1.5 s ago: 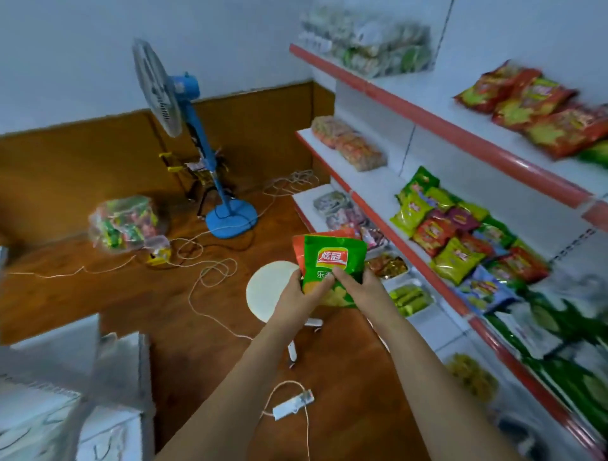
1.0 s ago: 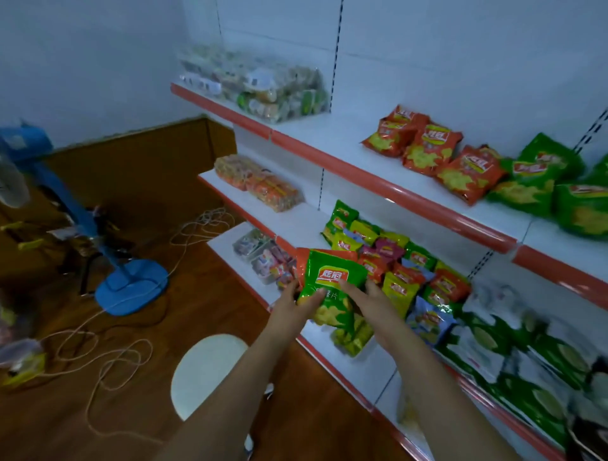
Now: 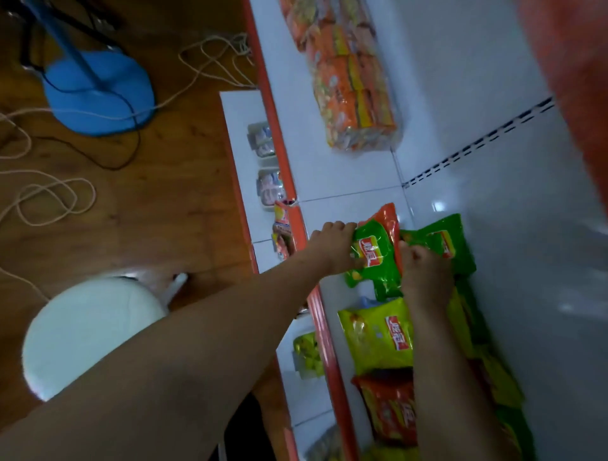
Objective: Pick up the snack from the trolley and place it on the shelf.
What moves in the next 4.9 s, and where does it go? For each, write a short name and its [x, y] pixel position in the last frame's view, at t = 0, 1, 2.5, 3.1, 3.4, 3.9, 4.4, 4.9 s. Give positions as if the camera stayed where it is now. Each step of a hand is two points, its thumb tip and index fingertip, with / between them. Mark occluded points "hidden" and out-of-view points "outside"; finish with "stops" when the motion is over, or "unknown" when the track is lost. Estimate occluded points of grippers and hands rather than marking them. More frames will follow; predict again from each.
green and orange chip bags: [374, 253] [379, 278] stops
left hand: [365, 262]/[352, 225] outside unknown
right hand: [405, 240]/[401, 262] outside unknown

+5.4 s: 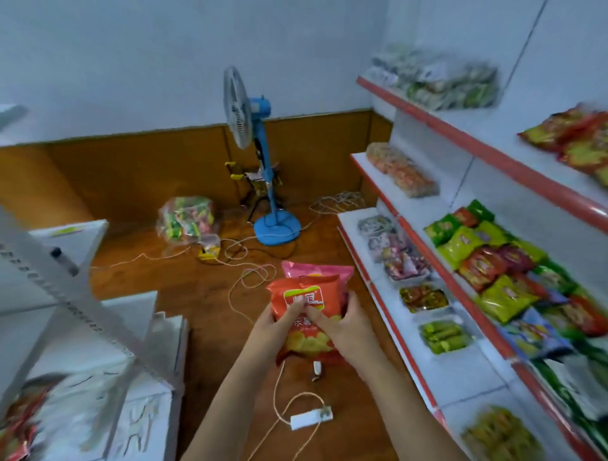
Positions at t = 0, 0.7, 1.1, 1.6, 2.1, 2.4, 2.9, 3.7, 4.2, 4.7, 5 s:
left hand: [307, 299]/[303, 296] [408, 217]/[402, 219] [390, 183]/[388, 183] [417, 186]/[415, 185] [448, 210]/[444, 206] [433, 194]/[420, 190] [321, 176]/[314, 175] [56, 382]/[35, 383] outside outside outside
right hand: [304, 306]/[329, 289] [419, 215]/[426, 227] [390, 183]/[405, 187] [433, 181]/[439, 189] [454, 189]/[459, 192] [443, 192]/[450, 194] [336, 175]/[344, 173] [73, 359]/[81, 340] outside outside outside

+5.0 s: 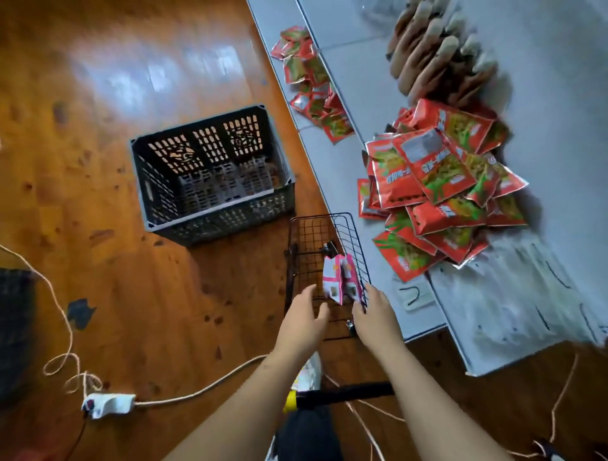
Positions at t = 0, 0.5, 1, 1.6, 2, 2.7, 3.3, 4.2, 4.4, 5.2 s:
pair of pink Lay's chip bags: [341, 278] [334, 270] [358, 292] hidden hidden hidden hidden hidden hidden outside
left hand: [327, 299]/[314, 281] [333, 286]/[325, 276] [371, 322]/[351, 274] unknown
right hand: [357, 299]/[362, 284] [343, 284]/[343, 283] [383, 298]/[374, 304] unknown

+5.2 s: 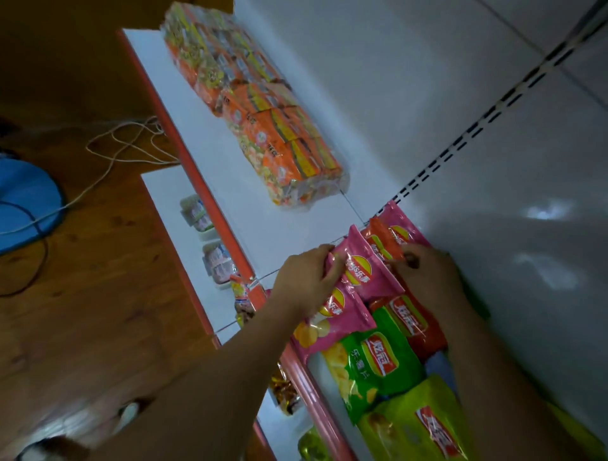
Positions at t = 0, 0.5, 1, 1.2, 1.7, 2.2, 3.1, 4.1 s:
green and orange chip bags: [385, 350] [385, 350] [396, 345] [391, 346] [393, 335] stops
left hand: [344, 253]/[338, 251] [348, 265]/[335, 248] [372, 404]/[383, 364] [364, 398]/[374, 352] [354, 392]/[362, 344] outside/[394, 392] outside outside
right hand: [392, 260]/[391, 257] [417, 244]/[416, 246] [434, 381]/[443, 368] [434, 429]/[444, 399] [440, 345]/[435, 342] [468, 414]/[466, 404] outside outside

